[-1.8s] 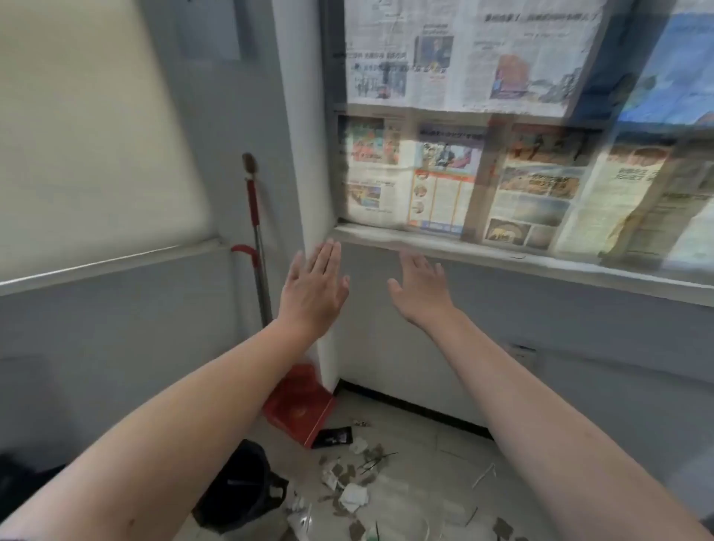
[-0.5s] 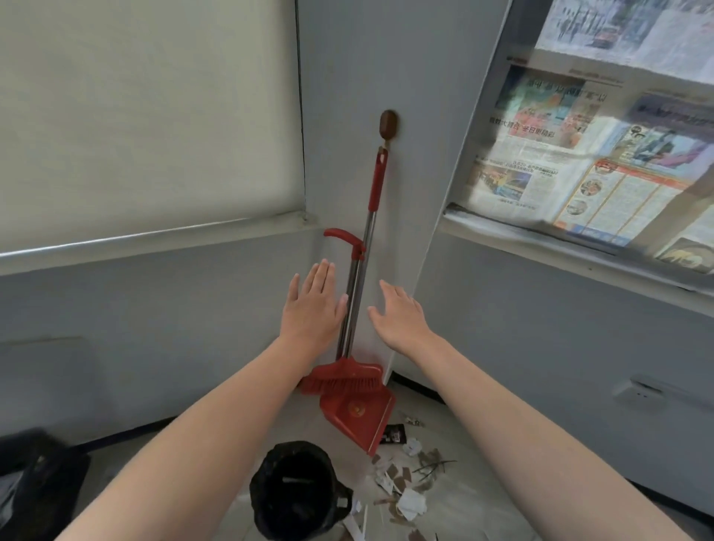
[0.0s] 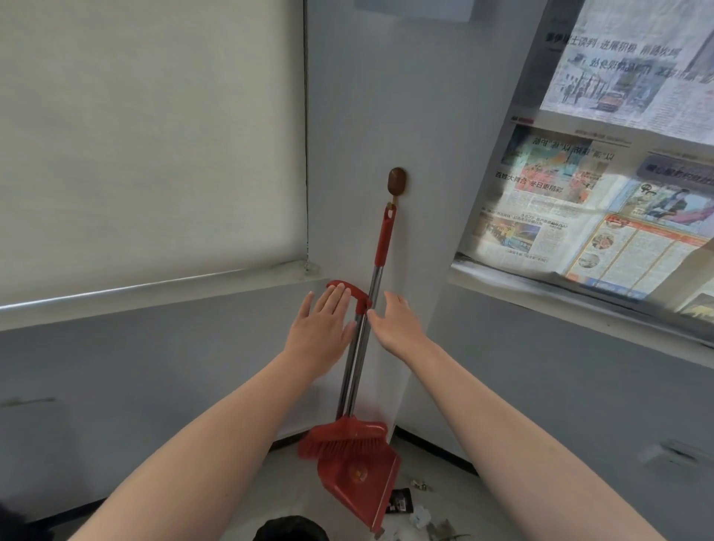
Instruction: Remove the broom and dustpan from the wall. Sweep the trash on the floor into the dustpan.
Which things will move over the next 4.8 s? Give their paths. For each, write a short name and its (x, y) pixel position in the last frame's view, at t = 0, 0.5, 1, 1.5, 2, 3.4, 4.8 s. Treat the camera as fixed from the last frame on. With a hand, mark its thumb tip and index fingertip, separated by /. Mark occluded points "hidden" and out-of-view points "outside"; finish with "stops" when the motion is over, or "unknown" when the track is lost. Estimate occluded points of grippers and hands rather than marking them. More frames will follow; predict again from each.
red broom with metal pole: (365, 335) (368, 322) (369, 326) (368, 329) (387, 406) outside outside
red long-handled dustpan: (357, 471) (373, 389) (374, 369) (363, 375) (364, 442) outside outside
left hand: (354, 316)/(345, 283) (358, 286)/(364, 260) (360, 292)/(361, 290) (358, 292)/(359, 293) (405, 388)/(395, 381) outside outside
right hand: (370, 309)/(382, 297) (364, 275)/(375, 275) (367, 273)/(367, 276) (366, 269)/(368, 277) (405, 321)/(411, 339) outside outside

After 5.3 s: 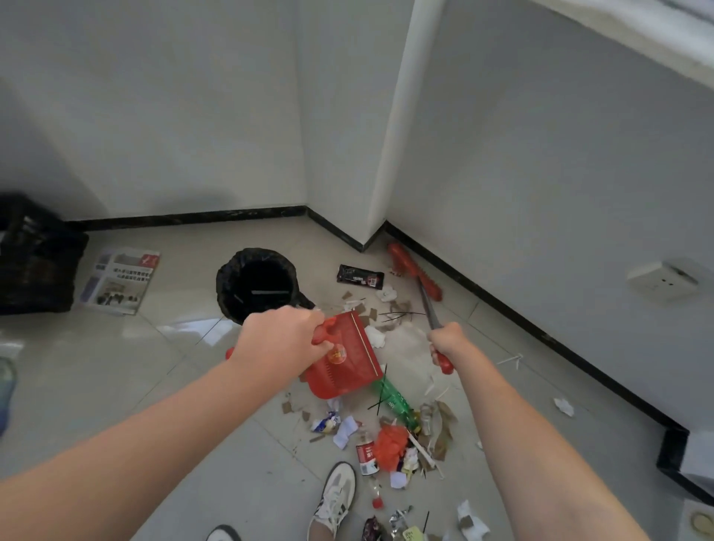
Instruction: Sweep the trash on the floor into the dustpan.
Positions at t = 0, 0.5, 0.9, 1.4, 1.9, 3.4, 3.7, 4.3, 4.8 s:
red broom with metal pole: (428, 307) (403, 332) (346, 456) outside (257, 467) (213, 515) outside outside outside
red long-handled dustpan: (339, 357) (303, 393) (179, 478) outside outside outside outside outside outside
green plastic bottle: (396, 403) (396, 403) (390, 408) (395, 422) stops
black snack wrapper: (360, 277) (352, 285) (322, 377) (330, 478) stops
red and yellow snack packet: (281, 366) (281, 366) (281, 366) (281, 366) (281, 366) (281, 366) (249, 454) (269, 480) (269, 480)
left hand: (335, 331)/(316, 327) (280, 348)/(245, 362) (173, 423)/(141, 425) (11, 465)/outside outside outside outside outside outside
right hand: (439, 344)/(436, 342) (428, 370)/(424, 365) outside/(382, 512) outside (267, 523)/(265, 527) outside outside outside outside

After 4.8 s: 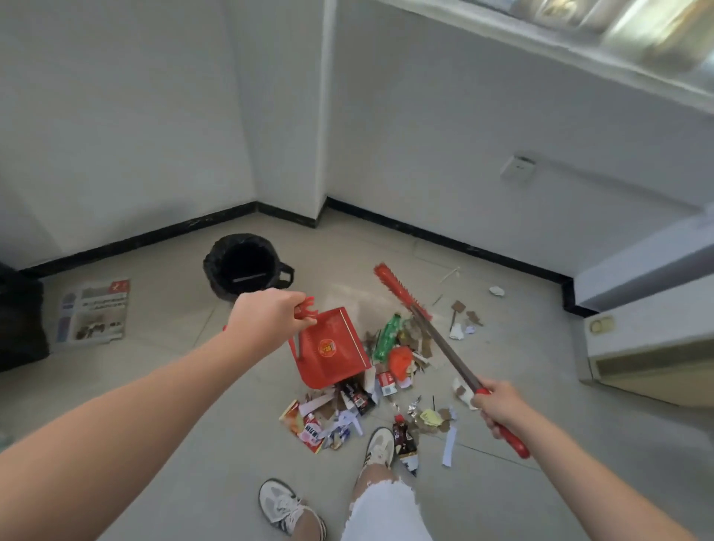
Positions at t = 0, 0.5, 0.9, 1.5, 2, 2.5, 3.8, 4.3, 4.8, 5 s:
red broom with metal pole: (444, 346) (543, 285) (544, 264) (486, 308) (443, 357) (545, 319) (481, 372) (569, 424) (507, 416) (451, 408)
red long-handled dustpan: (327, 348) (472, 257) (496, 235) (451, 229) (400, 224) (476, 238) (404, 233) (476, 292) (481, 291) (468, 277)
green plastic bottle: (387, 338) (387, 338) (387, 338) (387, 338) (360, 369) (348, 371) stops
crumpled orange wrapper: (399, 361) (399, 361) (399, 361) (399, 361) (384, 377) (374, 367) stops
dark bottle with red cap: (405, 442) (405, 442) (405, 442) (405, 442) (405, 442) (405, 442) (405, 442) (405, 442) (405, 442) (441, 413)
clear bottle with red label: (387, 383) (387, 383) (387, 383) (387, 383) (380, 400) (363, 410) stops
left hand: (323, 312)/(301, 314) (448, 246)/(429, 247) (477, 224)/(461, 223) (430, 203)/(412, 201) (404, 196)/(389, 192) (460, 209)/(441, 206) (416, 213)/(402, 209) (463, 263)/(453, 256) (472, 267)/(460, 260) (464, 251)/(453, 244)
right hand: (484, 400)/(470, 388) (554, 318)/(548, 317) (552, 289)/(547, 289) (504, 349)/(494, 343) (471, 403)/(451, 388) (552, 354)/(543, 352) (507, 441)/(499, 408) (567, 461)/(565, 454) (489, 461)/(479, 461) (438, 463)/(430, 454)

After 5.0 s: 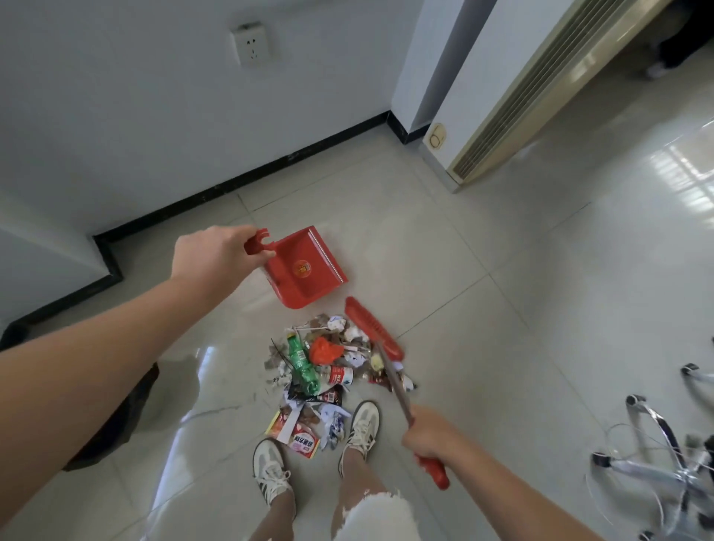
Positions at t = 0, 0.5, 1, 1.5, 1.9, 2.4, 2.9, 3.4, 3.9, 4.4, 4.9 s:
red broom with metal pole: (394, 379) (417, 423) (425, 450) (381, 462) (402, 438) (413, 359) (395, 428) (384, 387) (324, 407) (246, 467) (198, 534)
red long-handled dustpan: (301, 268) (266, 293) (296, 319) (264, 315) (228, 320) (220, 481) outside outside (130, 525) (119, 528) outside
green plastic bottle: (301, 364) (301, 364) (301, 364) (301, 364) (301, 364) (301, 364) (301, 364) (301, 364) (301, 364) (260, 402) (223, 443)
crumpled orange wrapper: (326, 351) (326, 351) (326, 351) (326, 351) (326, 351) (326, 351) (326, 351) (326, 351) (326, 351) (251, 388) (200, 432)
black snack wrapper: (318, 394) (318, 394) (318, 394) (318, 394) (318, 394) (318, 394) (318, 394) (318, 394) (318, 394) (267, 454) (266, 490)
dark bottle with red cap: (389, 379) (383, 420) (383, 420) (365, 445) (361, 460) (365, 397) stops
clear bottle with red label: (339, 375) (339, 375) (339, 375) (339, 375) (339, 375) (339, 375) (339, 375) (339, 375) (339, 375) (291, 426) (292, 447)
left hand: (269, 245)/(252, 245) (249, 252)/(233, 250) (255, 261)/(235, 268) (222, 256)/(199, 263) (118, 277)/(90, 283) (89, 533)/(41, 540) outside outside (127, 510)/(105, 507) (141, 499)/(127, 489) (121, 512)/(93, 526)
right hand: (422, 447)/(410, 439) (456, 514)/(435, 481) (413, 495)/(413, 488) outside/(387, 533) (448, 501)/(429, 485) (469, 402)/(439, 380) (437, 437)/(435, 435) (416, 405)/(414, 401) (352, 455)/(340, 444) (262, 536)/(264, 505) outside

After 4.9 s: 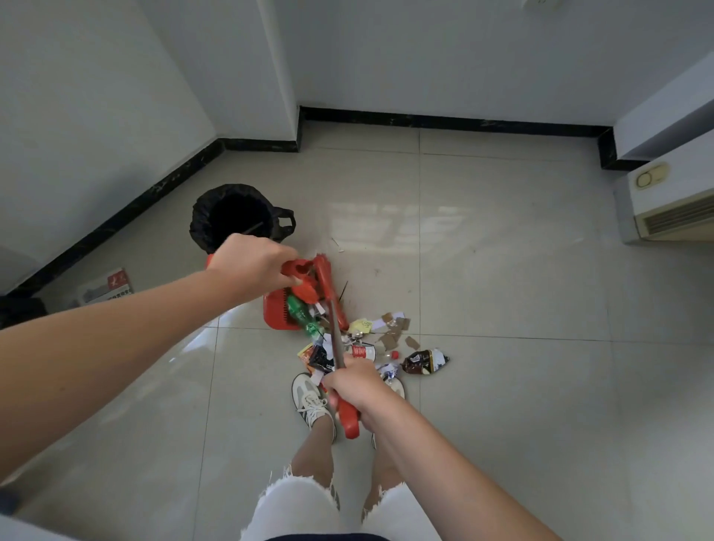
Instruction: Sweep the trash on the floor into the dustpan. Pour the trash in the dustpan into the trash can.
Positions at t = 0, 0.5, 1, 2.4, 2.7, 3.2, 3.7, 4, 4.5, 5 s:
red broom with metal pole: (335, 329) (358, 334) (403, 317) (427, 317) (437, 328) (451, 326) (407, 308) (373, 311) (348, 321) (349, 317)
red long-handled dustpan: (290, 299) (280, 310) (297, 305) (289, 306) (282, 317) (278, 310) (198, 262) (158, 263) (174, 244) (184, 239)
green plastic bottle: (303, 316) (301, 325) (329, 314) (323, 311) (324, 312) (340, 275) (297, 218) (261, 213) (246, 196) (220, 206)
crumpled orange wrapper: (306, 290) (292, 295) (309, 288) (302, 287) (299, 286) (303, 251) (261, 227) (234, 236) (239, 229) (231, 239)
left hand: (301, 275)/(281, 271) (237, 307)/(224, 301) (223, 307)/(208, 302) (217, 322)/(214, 316) (190, 324)/(182, 315) (127, 280)/(94, 282) outside outside outside (10, 469)/(18, 503)
right hand: (334, 388)/(329, 376) (396, 400)/(378, 368) (453, 376)/(433, 333) (476, 375)/(450, 340) (485, 374)/(472, 352) (503, 361)/(491, 345) (456, 337)/(452, 328) (432, 332)/(418, 319) (406, 338)/(392, 322) (401, 330)/(386, 306)

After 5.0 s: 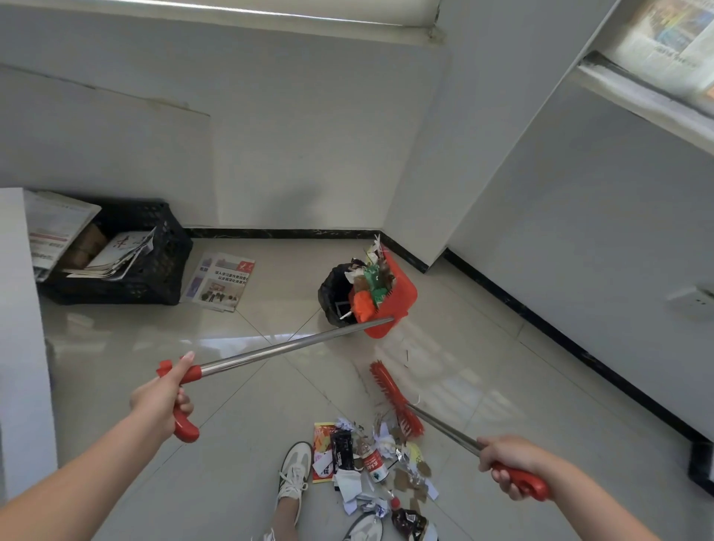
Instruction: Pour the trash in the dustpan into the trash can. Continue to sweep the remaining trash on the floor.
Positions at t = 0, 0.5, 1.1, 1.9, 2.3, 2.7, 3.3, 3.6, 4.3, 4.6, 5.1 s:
red broom with metal pole: (444, 428) (435, 425) (433, 408) (425, 411) (417, 413) (415, 409) (458, 419) (506, 430) (464, 311) (395, 239) (325, 214)
red long-handled dustpan: (382, 298) (379, 295) (376, 303) (368, 302) (383, 294) (385, 280) (438, 309) (437, 418) (320, 328) (271, 266) (248, 242)
green plastic bottle: (377, 281) (360, 288) (355, 298) (344, 313) (353, 314) (362, 306) stops
crumpled orange wrapper: (363, 305) (351, 310) (351, 322) (348, 336) (348, 333) (349, 321) stops
left hand: (194, 354)/(180, 379) (201, 380)/(194, 398) (201, 407)/(189, 431) (217, 434)/(218, 452) (238, 442)/(241, 462) (232, 457)/(233, 476) (190, 350)/(192, 371) (313, 382)/(273, 388) (282, 311)/(260, 310) (246, 279)/(225, 274) (223, 249)/(200, 259)
right hand: (488, 471)/(476, 443) (478, 467)/(468, 437) (478, 450)/(467, 421) (469, 451)/(459, 421) (459, 448)/(448, 422) (460, 444)/(449, 419) (510, 464)/(498, 442) (541, 481)/(542, 473) (482, 331)/(479, 325) (415, 252)/(414, 251) (333, 223)/(332, 220)

